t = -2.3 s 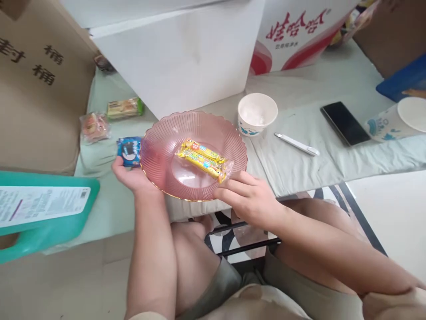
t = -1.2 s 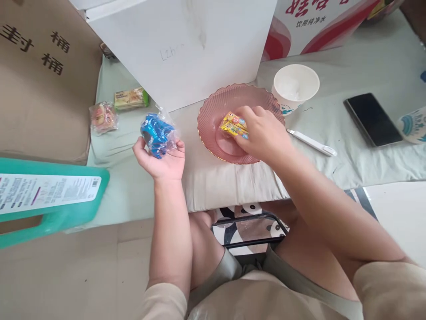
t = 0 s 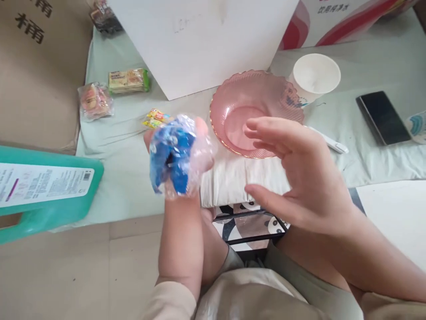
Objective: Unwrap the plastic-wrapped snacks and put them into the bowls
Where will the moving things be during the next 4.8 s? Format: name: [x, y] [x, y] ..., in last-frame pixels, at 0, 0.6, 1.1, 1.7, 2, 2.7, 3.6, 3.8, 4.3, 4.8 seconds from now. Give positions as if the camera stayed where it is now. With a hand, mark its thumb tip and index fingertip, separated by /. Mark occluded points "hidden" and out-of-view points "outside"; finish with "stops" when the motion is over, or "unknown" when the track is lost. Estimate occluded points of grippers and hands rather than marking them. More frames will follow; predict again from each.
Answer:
blue cookie packets: [209, 149] [318, 164] [290, 146] [261, 161] [258, 164] [270, 154] [255, 154] [258, 153] [258, 150] [255, 145]
clear plastic wrap sheet: [207, 148] [319, 170] [287, 150] [261, 163] [260, 163] [271, 157] [257, 156] [261, 155] [261, 153] [256, 147]
white utility knife: [330, 142] [330, 142] [330, 142] [322, 133] [323, 132] [307, 151] [294, 161] [285, 161] [289, 163] [307, 149]
right hand: [248, 187]/[239, 143] [321, 165]/[318, 148] [286, 147]/[284, 136] [311, 138]/[314, 128] [313, 141]/[310, 140] [281, 163]/[281, 167] [281, 156]/[273, 173] [275, 158]/[273, 177] [277, 165]/[283, 180] [293, 153]/[298, 163]

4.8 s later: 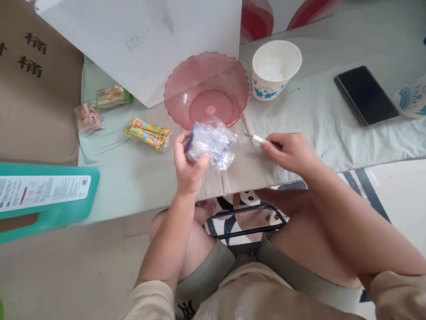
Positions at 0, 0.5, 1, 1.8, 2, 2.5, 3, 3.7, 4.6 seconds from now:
blue cookie packets: [208, 144] [225, 157] [234, 158] [233, 156] [233, 156] [233, 157] [233, 159] [232, 161] [252, 105]
clear plastic wrap sheet: [212, 145] [226, 157] [224, 158] [214, 154] [219, 153] [213, 157] [219, 153] [218, 164] [221, 160]
white utility knife: [265, 141] [286, 127] [289, 133] stops
left hand: [210, 157]/[194, 135] [234, 165]/[222, 149] [217, 155]/[210, 148] [198, 160]/[191, 147] [202, 156]/[202, 145] [184, 141]/[183, 143] [169, 141]/[162, 136] [204, 192]/[207, 176] [220, 167]/[223, 152]
right hand: [260, 146]/[268, 155] [279, 131]/[276, 124] [245, 162]/[235, 138] [279, 136]/[273, 131] [256, 159]/[253, 143] [255, 160]/[240, 147] [245, 194]/[256, 194] [233, 171]/[222, 149] [246, 97]/[243, 100]

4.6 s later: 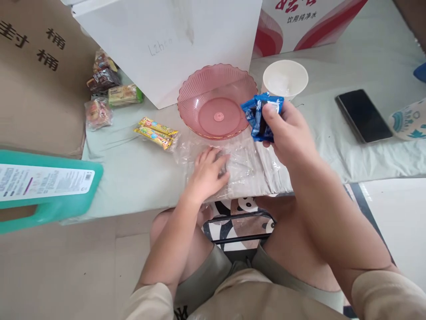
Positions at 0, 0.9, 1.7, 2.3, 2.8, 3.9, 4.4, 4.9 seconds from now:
blue cookie packets: [262, 116] [220, 111] stops
clear plastic wrap sheet: [226, 164] [234, 165] [240, 181] [234, 184] [231, 162] [235, 156] [229, 169] [224, 175]
left hand: [225, 171]/[228, 156] [228, 172]/[234, 162] [234, 160]/[228, 167] [229, 157]/[230, 166] [173, 135]/[186, 144] [195, 150]/[186, 147] [189, 150]/[175, 158] [180, 152]/[181, 158]
right hand: [260, 109]/[255, 110] [261, 147]/[261, 141] [268, 152]/[265, 158] [250, 157]/[246, 154] [250, 185]/[245, 186] [276, 136]/[269, 130] [265, 152]/[272, 160] [268, 167]/[259, 166]

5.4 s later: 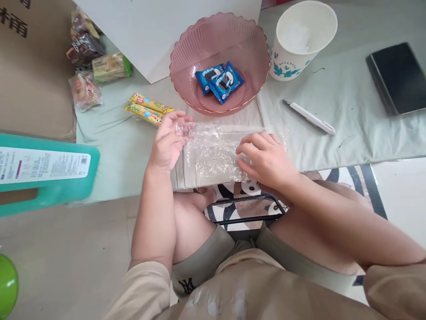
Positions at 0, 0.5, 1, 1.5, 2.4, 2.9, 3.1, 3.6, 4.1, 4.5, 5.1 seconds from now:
clear plastic wrap sheet: [225, 155] [231, 157] [235, 155] [229, 155] [235, 168] [233, 144] [242, 127] [241, 139] [239, 154] [238, 145] [245, 139]
left hand: [183, 139]/[182, 117] [193, 138]/[194, 122] [207, 139]/[203, 127] [201, 131]/[196, 116] [204, 144]/[190, 116] [185, 130]/[187, 110] [213, 141]/[224, 120] [228, 139]/[228, 140] [210, 136]/[221, 139] [210, 133]/[208, 142] [227, 143]/[217, 120]
right hand: [239, 155]/[239, 153] [249, 169]/[247, 174] [252, 172]/[253, 176] [240, 193]/[241, 186] [256, 167]/[259, 158] [250, 152]/[250, 155] [253, 143]/[253, 145] [258, 134]/[254, 138] [258, 139]/[255, 149] [254, 134]/[255, 116] [255, 131]/[265, 134]

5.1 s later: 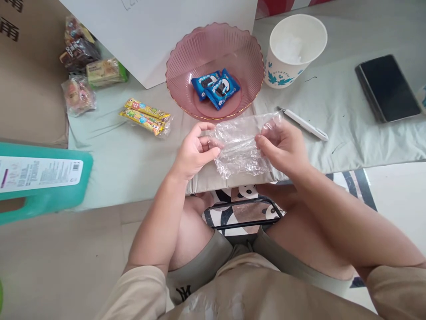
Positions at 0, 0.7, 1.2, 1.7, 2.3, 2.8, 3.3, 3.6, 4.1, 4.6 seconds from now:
clear plastic wrap sheet: [241, 146] [227, 137] [235, 143] [239, 140] [240, 152] [234, 166] [246, 144] [246, 145] [255, 142] outside
left hand: [223, 150]/[213, 126] [214, 140]/[219, 138] [228, 153]/[230, 143] [228, 149]/[226, 146] [208, 142]/[213, 153] [219, 154]/[229, 132] [242, 148]/[235, 150] [243, 145]/[236, 140] [255, 149]/[242, 132] [282, 14]/outside
right hand: [251, 138]/[260, 141] [241, 150]/[250, 125] [241, 144]/[250, 145] [244, 139]/[255, 142] [269, 134]/[258, 150] [239, 171]/[241, 169] [245, 149]/[253, 152] [251, 142]/[247, 140] [253, 149]/[255, 133] [307, 95]/[309, 90]

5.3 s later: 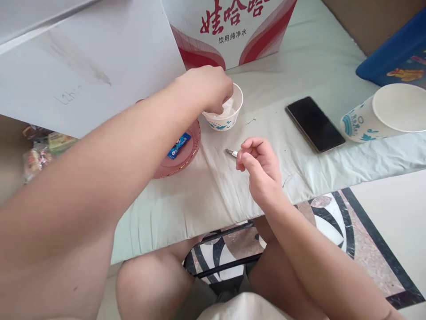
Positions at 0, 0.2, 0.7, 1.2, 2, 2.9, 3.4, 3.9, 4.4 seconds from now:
plastic-wrapped yellow snack bars: hidden hidden hidden [104, 181] [119, 223] [159, 222] [153, 215] [155, 209] [169, 215]
left hand: [215, 112]/[226, 103] [214, 117]/[228, 115] [157, 101]/[169, 110] [136, 183]/[114, 171] [82, 230]/[147, 197] [167, 216]/[145, 192] [147, 221]/[158, 201] [168, 224]/[164, 192] [183, 221]/[182, 208]
right hand: [240, 154]/[243, 150] [232, 158]/[234, 155] [219, 168]/[217, 165] [182, 195]/[180, 194] [163, 218]/[172, 182] [180, 242]/[178, 207] [175, 235]/[174, 202] [172, 234]/[175, 199] [186, 221]/[178, 211]

